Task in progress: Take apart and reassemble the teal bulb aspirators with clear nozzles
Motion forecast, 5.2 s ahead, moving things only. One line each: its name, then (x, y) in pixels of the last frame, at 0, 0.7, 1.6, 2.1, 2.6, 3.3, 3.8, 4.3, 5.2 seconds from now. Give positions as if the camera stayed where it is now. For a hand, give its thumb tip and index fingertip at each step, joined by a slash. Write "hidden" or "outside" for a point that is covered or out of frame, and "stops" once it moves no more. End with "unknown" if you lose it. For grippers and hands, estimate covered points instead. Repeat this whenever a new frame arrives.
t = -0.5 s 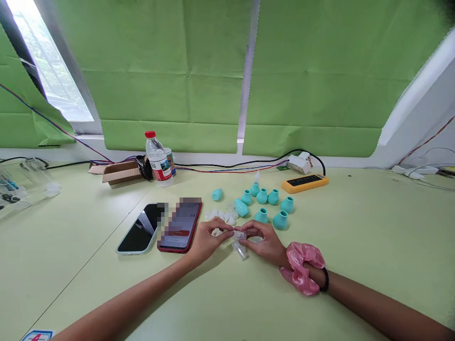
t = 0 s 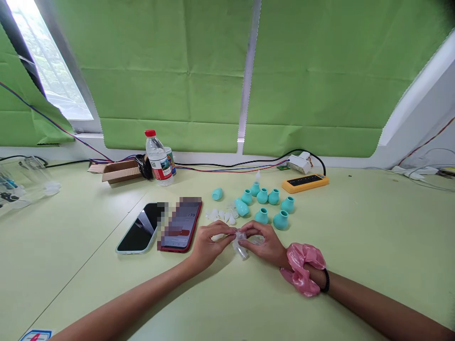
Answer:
teal rubber bulb: (262, 217) (262, 217) (262, 217) (262, 217) (262, 217) (262, 217) (262, 217) (263, 218) (229, 227)
clear plastic nozzle tube: (240, 236) (240, 236) (241, 237) (241, 238) (238, 234) (253, 208) (269, 204) (270, 210) (249, 222)
left hand: (235, 236)/(238, 235) (236, 237)/(240, 237) (231, 246)/(238, 243) (231, 244)/(239, 246) (238, 241)/(236, 223) (229, 234)/(238, 227) (231, 242)/(238, 238) (265, 226)/(260, 211) (249, 237)/(242, 228)
right hand: (240, 244)/(240, 234) (240, 245)/(241, 235) (240, 245)/(242, 237) (240, 245)/(241, 237) (242, 241)/(242, 230) (253, 217)/(252, 209) (267, 207)/(262, 204) (271, 211)/(268, 210) (252, 231)/(247, 219)

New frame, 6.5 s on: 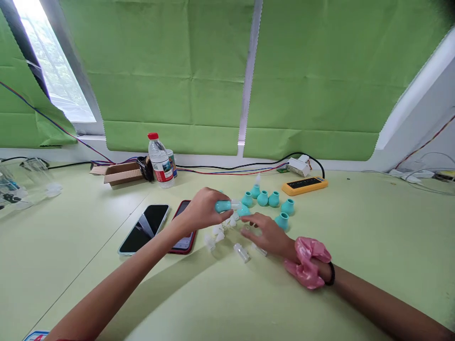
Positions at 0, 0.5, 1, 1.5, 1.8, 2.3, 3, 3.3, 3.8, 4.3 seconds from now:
teal rubber bulb: (223, 207) (224, 205) (224, 205) (225, 207) (226, 209) (256, 212) (265, 210) stops
clear plastic nozzle tube: (237, 206) (239, 205) (241, 205) (242, 203) (243, 204) (262, 199) (266, 201) stops
white cone nozzle tip: hidden hidden (254, 204) (252, 202) (251, 203) (266, 192) (269, 195) stops
left hand: (234, 210)/(233, 209) (232, 211)/(237, 202) (241, 213)/(240, 202) (245, 211)/(243, 202) (246, 212)/(244, 201) (233, 201)/(236, 191) (223, 220)/(225, 221) (223, 221)/(228, 219) (234, 231)/(232, 231) (237, 230)/(235, 230)
right hand: (243, 232)/(239, 219) (233, 226)/(230, 224) (257, 209)/(256, 202) (256, 206)/(256, 202) (256, 204)/(255, 201) (267, 189)/(267, 185) (254, 206)/(250, 201) (235, 236)/(226, 230) (242, 255)/(246, 251) (250, 253)/(242, 250)

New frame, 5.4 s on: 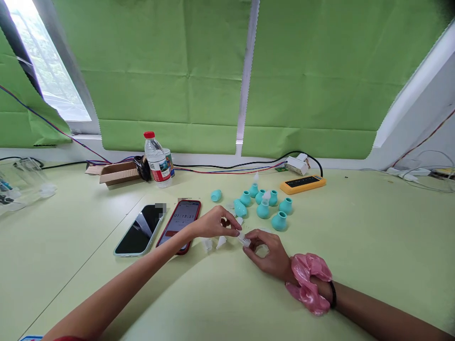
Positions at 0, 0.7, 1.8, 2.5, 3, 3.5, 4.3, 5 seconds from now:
teal rubber bulb: (279, 222) (279, 222) (279, 222) (280, 217) (265, 228) (266, 228) (269, 218) (266, 223)
clear plastic nozzle tube: (245, 241) (247, 237) (248, 236) (246, 225) (246, 224) (248, 227) (256, 208) (252, 215)
left hand: (240, 235)/(242, 234) (241, 236)/(247, 231) (249, 239)/(247, 240) (246, 229)/(247, 227) (247, 227)/(249, 228) (251, 234)/(250, 235) (231, 212)/(235, 205) (230, 228)/(240, 226)
right hand: (247, 249)/(245, 242) (248, 243)/(250, 239) (250, 244)/(252, 243) (276, 223)/(278, 212) (264, 235)/(257, 225) (262, 233)/(257, 228) (255, 220)/(258, 227) (253, 229)/(258, 232)

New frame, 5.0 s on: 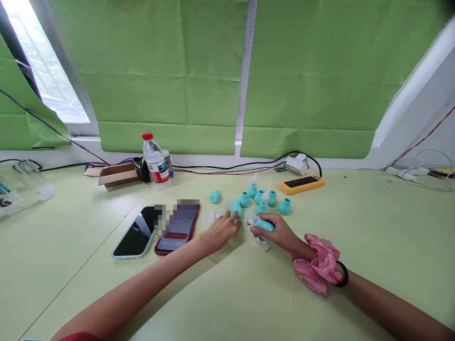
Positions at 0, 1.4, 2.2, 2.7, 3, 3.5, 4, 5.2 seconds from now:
teal rubber bulb: (264, 224) (266, 244) (269, 229) (276, 222) stops
clear plastic nozzle tube: (250, 217) (249, 226) (270, 213) (281, 209) stops
clear plastic nozzle tube: (262, 243) (262, 243) (262, 243) (262, 243) (262, 243) hidden hidden (244, 235)
white cone nozzle tip: hidden (242, 218) (270, 201) (283, 204) stops
left hand: (229, 229)/(239, 227) (242, 215)/(247, 217) (237, 207)/(242, 200) (223, 225)/(230, 213) (226, 225)/(230, 220) (230, 234)/(240, 224) (230, 242)/(237, 235) (241, 238)/(240, 234)
right hand: (251, 231)/(256, 234) (249, 231)/(250, 239) (261, 220)/(260, 217) (271, 205)/(271, 200) (272, 204)/(272, 198) (246, 244)/(240, 240) (249, 239)/(241, 238) (247, 238)/(241, 235)

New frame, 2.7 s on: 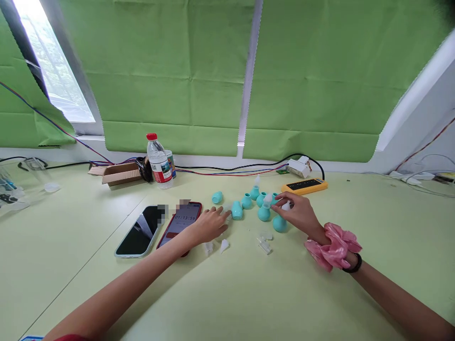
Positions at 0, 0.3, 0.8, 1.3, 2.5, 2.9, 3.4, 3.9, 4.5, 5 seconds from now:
clear plastic nozzle tube: (265, 246) (265, 246) hidden hidden (247, 237) (242, 237) (243, 236) (243, 237) hidden hidden
left hand: (226, 226)/(232, 214) (228, 225)/(233, 221) (233, 235)/(243, 225) (233, 243)/(240, 237) (244, 239)/(243, 236) (243, 246)/(241, 236) (244, 243)/(238, 241) (244, 242)/(237, 241) (244, 241)/(236, 241) (240, 240)/(235, 241)
right hand: (274, 207)/(274, 202) (275, 206)/(275, 200) (249, 245)/(243, 241) (252, 240)/(244, 239) (250, 239)/(244, 236) (250, 240)/(245, 237) (249, 240)/(243, 239) (250, 241)/(240, 233) (250, 244)/(238, 239) (248, 248)/(238, 239)

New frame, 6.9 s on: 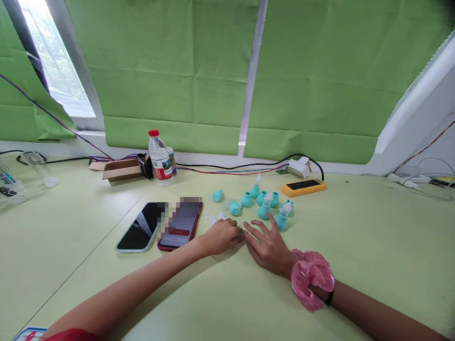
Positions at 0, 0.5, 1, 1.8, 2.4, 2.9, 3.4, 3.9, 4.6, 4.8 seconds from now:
teal rubber bulb: (235, 208) (235, 208) (235, 208) (235, 208) (235, 208) (235, 208) (234, 208) (251, 218) (259, 234) (257, 234)
clear plastic nozzle tube: hidden hidden (243, 234) (244, 234) hidden hidden (227, 204) (227, 206) (242, 224) (242, 226)
left hand: (245, 238)/(238, 238) (244, 238)/(236, 238) (243, 238)/(237, 238) (244, 239)/(239, 238) (244, 238)/(237, 238) (244, 239)/(239, 238) (232, 211)/(234, 201) (235, 207)/(229, 204) (244, 225)/(244, 220) (246, 229)/(244, 224)
right hand: (250, 241)/(242, 235) (252, 243)/(240, 234) (251, 241)/(240, 234) (251, 239)/(243, 234) (251, 242)/(240, 236) (249, 242)/(238, 237) (234, 214)/(232, 201) (253, 228)/(250, 212) (253, 237)/(252, 228) (253, 234)/(250, 229)

